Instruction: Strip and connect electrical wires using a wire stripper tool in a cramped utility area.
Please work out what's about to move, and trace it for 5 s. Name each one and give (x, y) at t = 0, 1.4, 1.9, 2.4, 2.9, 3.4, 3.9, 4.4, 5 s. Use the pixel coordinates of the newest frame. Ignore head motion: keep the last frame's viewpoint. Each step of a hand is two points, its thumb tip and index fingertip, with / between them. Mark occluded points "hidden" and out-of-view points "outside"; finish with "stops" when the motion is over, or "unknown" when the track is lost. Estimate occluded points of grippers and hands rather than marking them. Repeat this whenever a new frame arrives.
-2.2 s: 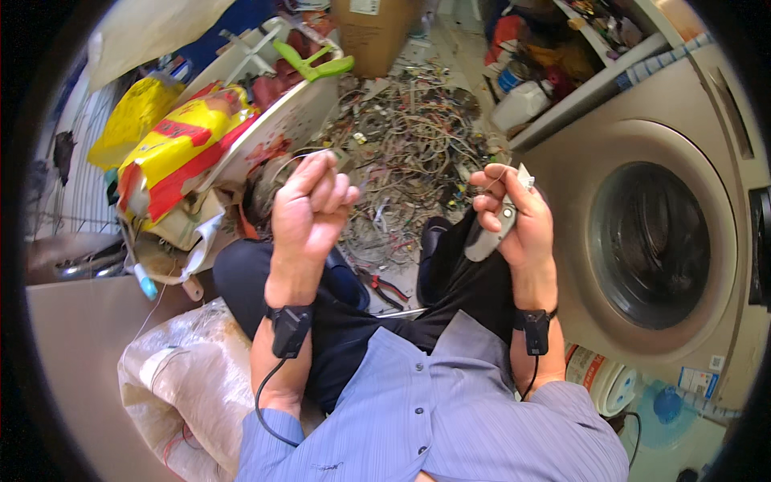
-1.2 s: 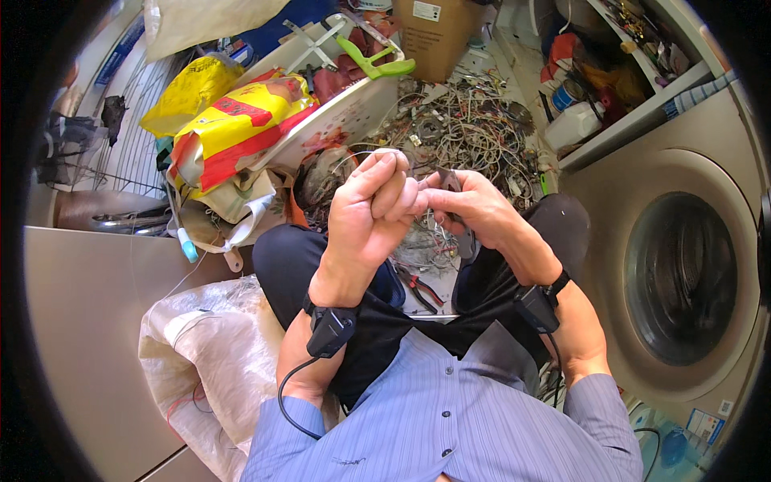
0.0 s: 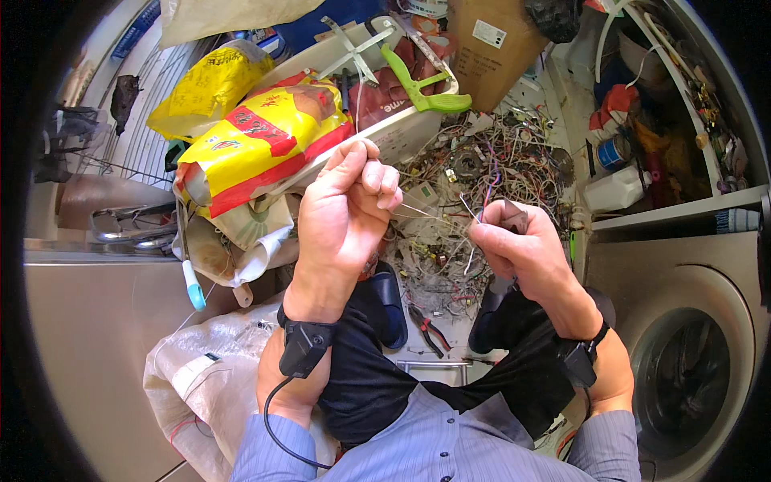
gray utility knife: (508, 239) (555, 236) (567, 241) (572, 242) (553, 229) (529, 247) (526, 251) (555, 231) (566, 241)
bundle of thin white, red and blue wires: (446, 217) (475, 222) (479, 228) (478, 230) (498, 244) (486, 250) (488, 247) (484, 244) (469, 252)
left hand: (352, 143)/(371, 148) (459, 202)/(470, 211) (469, 214)/(473, 228) (469, 221)/(471, 231) (494, 245)/(495, 249) (487, 242)/(489, 247) (486, 245)/(486, 249) (477, 246)/(477, 251) (469, 240)/(470, 247)
right hand: (475, 231)/(482, 242) (549, 193)/(541, 202) (566, 192)/(565, 201) (573, 186)/(560, 179) (529, 201)/(526, 212) (502, 252)/(498, 242) (505, 239)/(505, 236) (544, 216)/(546, 214) (532, 229)/(533, 209)

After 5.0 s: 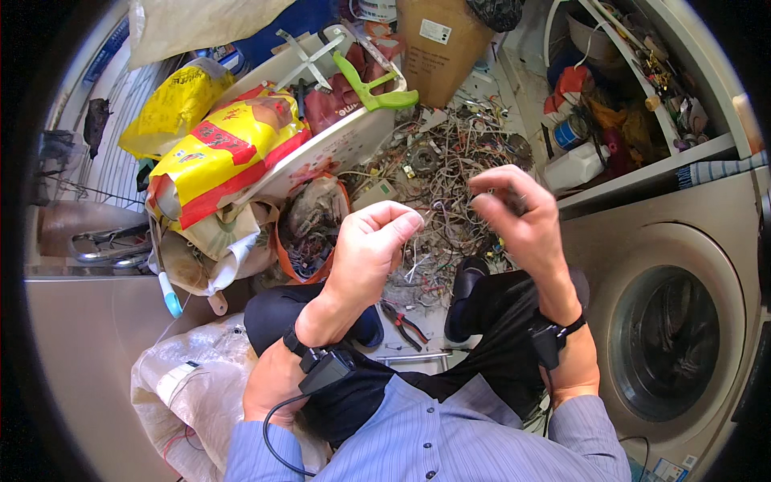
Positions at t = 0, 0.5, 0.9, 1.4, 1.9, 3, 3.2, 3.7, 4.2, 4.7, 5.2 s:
gray utility knife: (512, 207) (474, 226) (484, 222) (473, 234) (479, 229) (481, 218) (457, 224) (464, 223) (471, 227) (472, 246) (467, 243)
bundle of thin white, red and blue wires: (419, 229) (435, 228) (433, 225) (431, 232) (417, 215) (401, 220) (411, 219) (425, 221) (430, 225) (434, 231) (428, 223)
left hand: (416, 218)/(419, 225) (430, 229)/(433, 235) (417, 217)/(422, 224) (405, 197)/(409, 210) (366, 176)/(374, 190) (368, 177)/(376, 194) (386, 180)/(394, 193) (404, 191)/(406, 205) (408, 196)/(409, 212) (403, 196)/(405, 209) (395, 189)/(398, 206)
right hand: (477, 200)/(476, 181) (451, 220)/(451, 216) (460, 218)/(457, 214) (456, 238)/(455, 233) (463, 233)/(461, 229) (449, 213)/(445, 190) (423, 219)/(415, 206) (444, 220)/(443, 215) (450, 222)/(446, 218) (452, 217)/(449, 218) (444, 219)/(441, 220)

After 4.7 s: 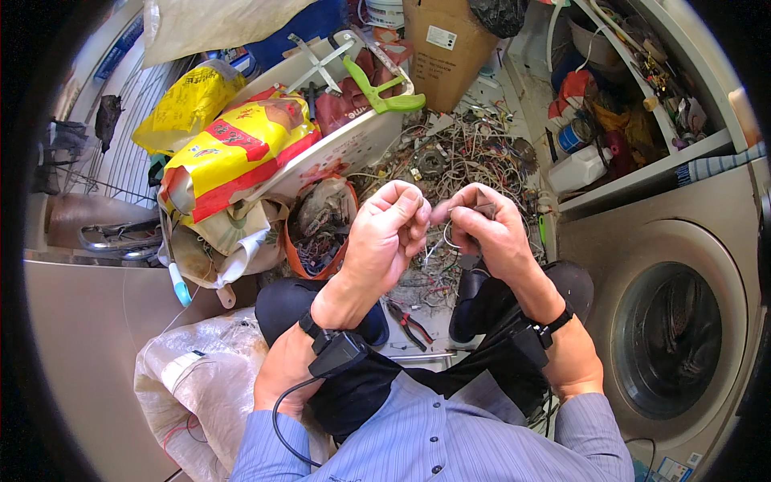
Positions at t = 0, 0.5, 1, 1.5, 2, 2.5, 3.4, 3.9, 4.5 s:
gray utility knife: (476, 239) (472, 235) (469, 224) (506, 223) (487, 228) (452, 236) (478, 244) (482, 237) (487, 235)
bundle of thin white, red and blue wires: (440, 223) (434, 215) (426, 219) (375, 221) (379, 228) (407, 225) (434, 227) (452, 216) (450, 220)
left hand: (412, 189)/(413, 202) (404, 183)/(406, 199) (396, 183)/(400, 195) (338, 162)/(344, 177) (339, 163)/(347, 179) (368, 159)/(383, 164) (345, 169)/(355, 172) (401, 207)/(400, 207) (447, 237)/(450, 228)
right hand: (457, 210)/(454, 212) (450, 212)/(447, 213) (449, 225)/(448, 224) (488, 219)/(485, 220) (460, 234)/(462, 239) (416, 233)/(411, 234) (456, 233)/(457, 241) (467, 210)/(462, 214) (474, 201)/(469, 205)

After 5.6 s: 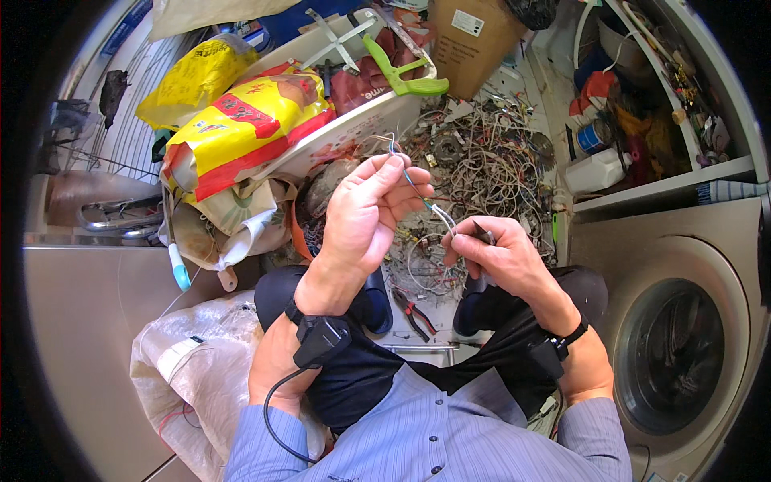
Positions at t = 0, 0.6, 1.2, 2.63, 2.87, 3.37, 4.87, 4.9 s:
gray utility knife: (482, 247) (503, 231) (488, 244) (497, 241) (511, 233) (511, 237) (520, 232) (519, 232)
bundle of thin white, red and blue wires: (428, 202) (453, 201) (462, 183) (460, 224) (474, 224) (473, 224) (483, 222) (483, 223)
left hand: (393, 162)/(403, 160) (455, 213)/(461, 216) (460, 207)/(467, 190) (463, 215)/(465, 214) (471, 231)/(472, 225) (468, 231)/(475, 231) (474, 234)/(487, 227) (473, 233)/(485, 224)
right hand: (454, 240)/(448, 247) (478, 213)/(468, 211) (455, 241)/(458, 231) (467, 230)/(467, 229) (483, 216)/(480, 211) (487, 216)/(483, 217) (500, 204)/(492, 202) (501, 205)/(493, 203)

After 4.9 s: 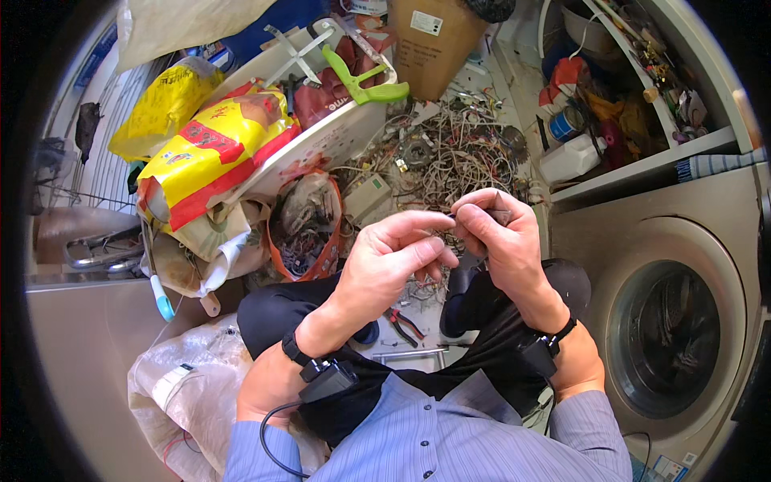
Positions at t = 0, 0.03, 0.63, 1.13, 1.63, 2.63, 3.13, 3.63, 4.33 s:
gray utility knife: (487, 235) (486, 235) (506, 225) (506, 224) (503, 223) (470, 247) (472, 245) (483, 244) (508, 218)
bundle of thin white, red and blue wires: (447, 229) (447, 229) (445, 220) (441, 216) (427, 216) (436, 219) (422, 214) (423, 213) (442, 222)
left hand: (438, 243)/(451, 233) (437, 241)/(450, 230) (436, 243)/(440, 242) (422, 221)/(431, 236) (393, 209)/(405, 215) (424, 223)/(429, 224) (407, 207)/(410, 211) (411, 204)/(412, 206) (433, 229)/(435, 232)
right hand: (463, 208)/(456, 207) (464, 210)/(456, 208) (491, 190)/(487, 193) (491, 192)/(485, 192) (492, 185)/(485, 185) (443, 217)/(440, 223) (455, 213)/(454, 213) (470, 195)/(460, 194) (496, 174)/(493, 178)

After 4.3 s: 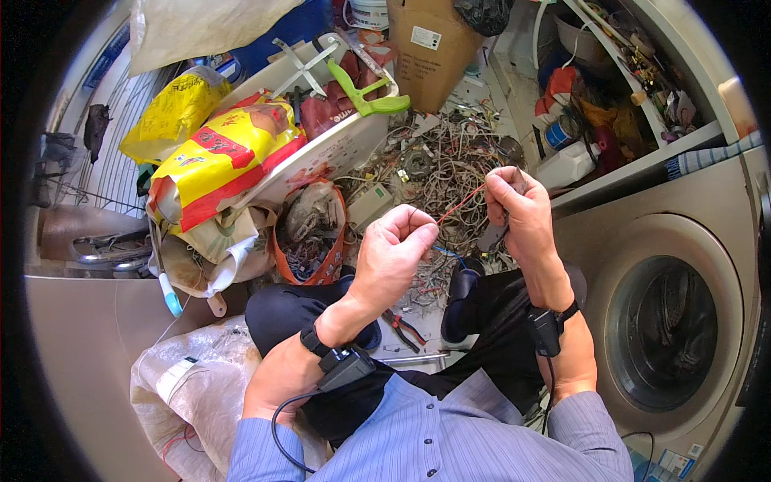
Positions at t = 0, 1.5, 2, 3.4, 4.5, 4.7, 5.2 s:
gray utility knife: (504, 217) (553, 311) (531, 307) (544, 305) (506, 255) (481, 242) (483, 245)
bundle of thin white, red and blue wires: (442, 222) (530, 298) (523, 298) (507, 311) (460, 259) (444, 246) (449, 245)
left hand: (434, 227)/(436, 231) (527, 301)/(522, 304) (522, 300)/(518, 305) (501, 314)/(498, 317) (448, 260)/(451, 269) (435, 245)/(440, 254) (439, 244)/(444, 252)
right hand: (492, 177)/(489, 180) (545, 318)/(558, 295) (528, 317)/(541, 295) (540, 312)/(551, 294) (480, 248)/(475, 250) (460, 232)/(454, 236) (464, 237)/(456, 237)

